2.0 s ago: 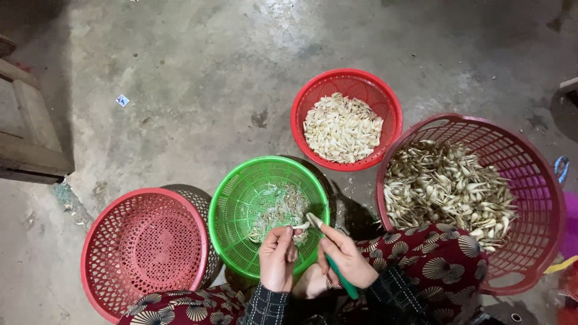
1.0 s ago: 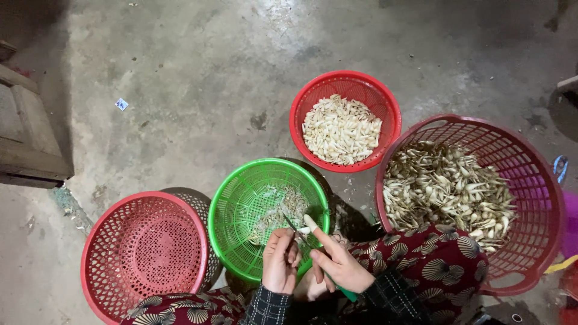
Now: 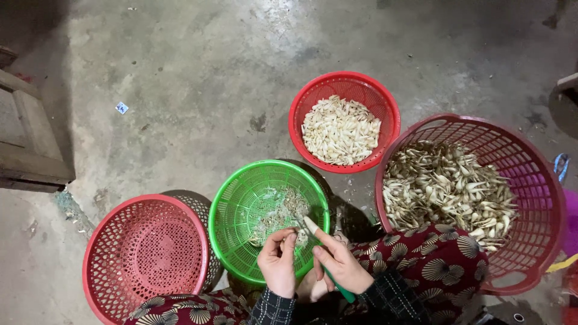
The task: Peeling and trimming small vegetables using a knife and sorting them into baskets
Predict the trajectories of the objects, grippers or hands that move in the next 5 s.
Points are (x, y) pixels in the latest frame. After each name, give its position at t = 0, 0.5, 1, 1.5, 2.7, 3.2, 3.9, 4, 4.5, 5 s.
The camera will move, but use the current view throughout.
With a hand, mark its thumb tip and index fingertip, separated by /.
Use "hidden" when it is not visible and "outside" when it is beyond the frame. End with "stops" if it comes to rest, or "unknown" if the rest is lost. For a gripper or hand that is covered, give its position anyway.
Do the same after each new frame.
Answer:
right hand: (317, 252)/(309, 228) (319, 250)/(312, 220) (316, 254)/(312, 218) (322, 250)/(318, 216) (316, 252)/(310, 219) (318, 251)/(311, 227) (321, 251)/(311, 224) (315, 255)/(308, 225) (318, 253)/(310, 222) (320, 254)/(308, 234)

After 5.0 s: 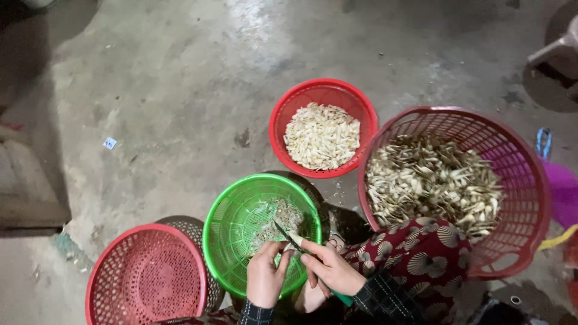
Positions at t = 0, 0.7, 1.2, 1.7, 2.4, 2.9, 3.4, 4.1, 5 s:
green-handled knife: (312, 263) (326, 251) (308, 268) (300, 280) (301, 274) stops
small white shallot bulb: hidden hidden (282, 240) (271, 248) (275, 246) (276, 247) (277, 247) (280, 242) (281, 243)
left hand: (288, 253)/(286, 247) (292, 173)/(280, 160) (279, 244)/(284, 230) (262, 250)/(265, 242) (266, 252)/(267, 245) (268, 252)/(269, 245) (270, 253)/(271, 245) stops
right hand: (305, 260)/(293, 242) (322, 239)/(325, 211) (301, 262)/(293, 239) (290, 271)/(282, 240) (296, 265)/(286, 244) (298, 264)/(289, 246) (294, 262)/(284, 241) (291, 266)/(294, 226) (292, 268)/(290, 230)

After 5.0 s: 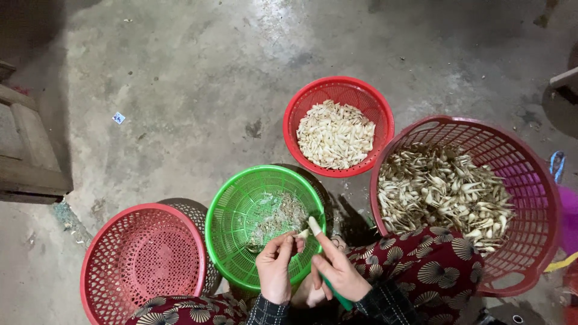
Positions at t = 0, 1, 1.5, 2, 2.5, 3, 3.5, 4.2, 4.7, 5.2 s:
right hand: (314, 260)/(313, 222) (309, 262)/(310, 221) (311, 261)/(303, 232) (323, 244)/(319, 222) (310, 261)/(304, 227) (311, 260)/(306, 223) (311, 259)/(305, 235) (313, 258)/(306, 228) (324, 243)/(319, 221) (309, 262)/(314, 221)

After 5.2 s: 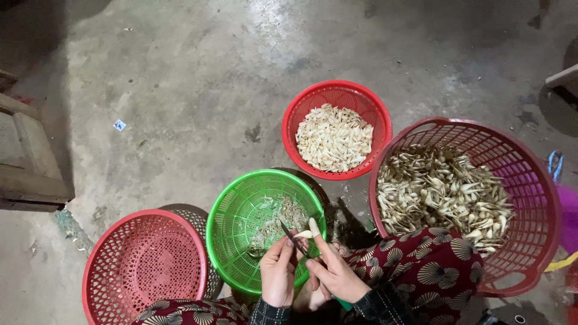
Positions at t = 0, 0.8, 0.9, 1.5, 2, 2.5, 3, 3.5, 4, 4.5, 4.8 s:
green-handled knife: (314, 265) (329, 262) (328, 264) (317, 264) (322, 260) (328, 267) (322, 268) (315, 267) (330, 263) (316, 266) (316, 264)
left hand: (290, 244)/(294, 232) (291, 243)/(292, 237) (290, 242)/(291, 237) (292, 245)/(293, 239) (290, 245)/(290, 238) stops
right hand: (309, 265)/(313, 225) (320, 253)/(316, 230) (322, 253)/(317, 229) (311, 263)/(303, 234) (315, 257)/(309, 229) (320, 251)/(321, 216) (313, 260)/(307, 230) (311, 267)/(306, 232) (324, 245)/(321, 222) (310, 264)/(305, 233) (311, 264)/(304, 241)

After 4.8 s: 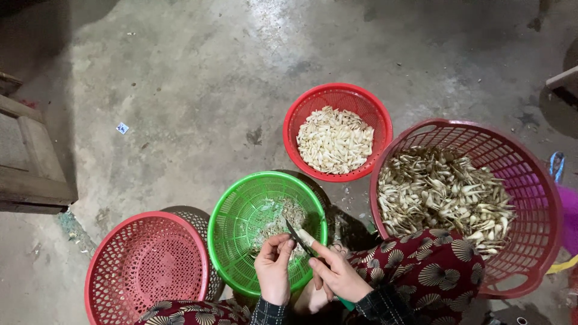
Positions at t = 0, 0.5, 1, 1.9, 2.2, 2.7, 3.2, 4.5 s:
right hand: (312, 264)/(306, 242) (321, 249)/(316, 226) (317, 258)/(307, 231) (315, 261)/(308, 240) (314, 263)/(307, 241) (317, 253)/(315, 226) (315, 267)/(307, 242) (318, 259)/(312, 233)

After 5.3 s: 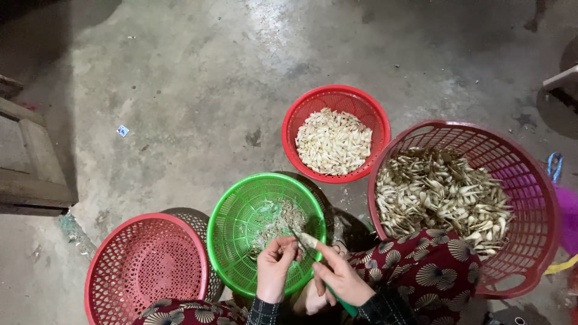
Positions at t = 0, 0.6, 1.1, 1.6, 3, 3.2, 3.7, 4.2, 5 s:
green-handled knife: (321, 269) (340, 273) (357, 291) (349, 278) (322, 292) (321, 292) (320, 294) (316, 290) (321, 288)
small white shallot bulb: hidden hidden hidden hidden (297, 266) (295, 266) (305, 281) (299, 259) (300, 260)
left hand: (295, 247)/(297, 241) (318, 250)/(320, 243) (322, 205)/(325, 183) (263, 272)/(258, 258) (291, 272)/(292, 266) (291, 272)/(292, 267) (300, 284)/(303, 280) (290, 272)/(293, 261) (291, 268)/(293, 264)
right hand: (316, 267)/(309, 240) (335, 273)/(328, 242) (350, 269)/(344, 242) (344, 272)/(337, 244) (316, 284)/(303, 264) (317, 285)/(305, 263) (313, 281)/(301, 260) (311, 288)/(305, 252) (319, 282)/(308, 257)

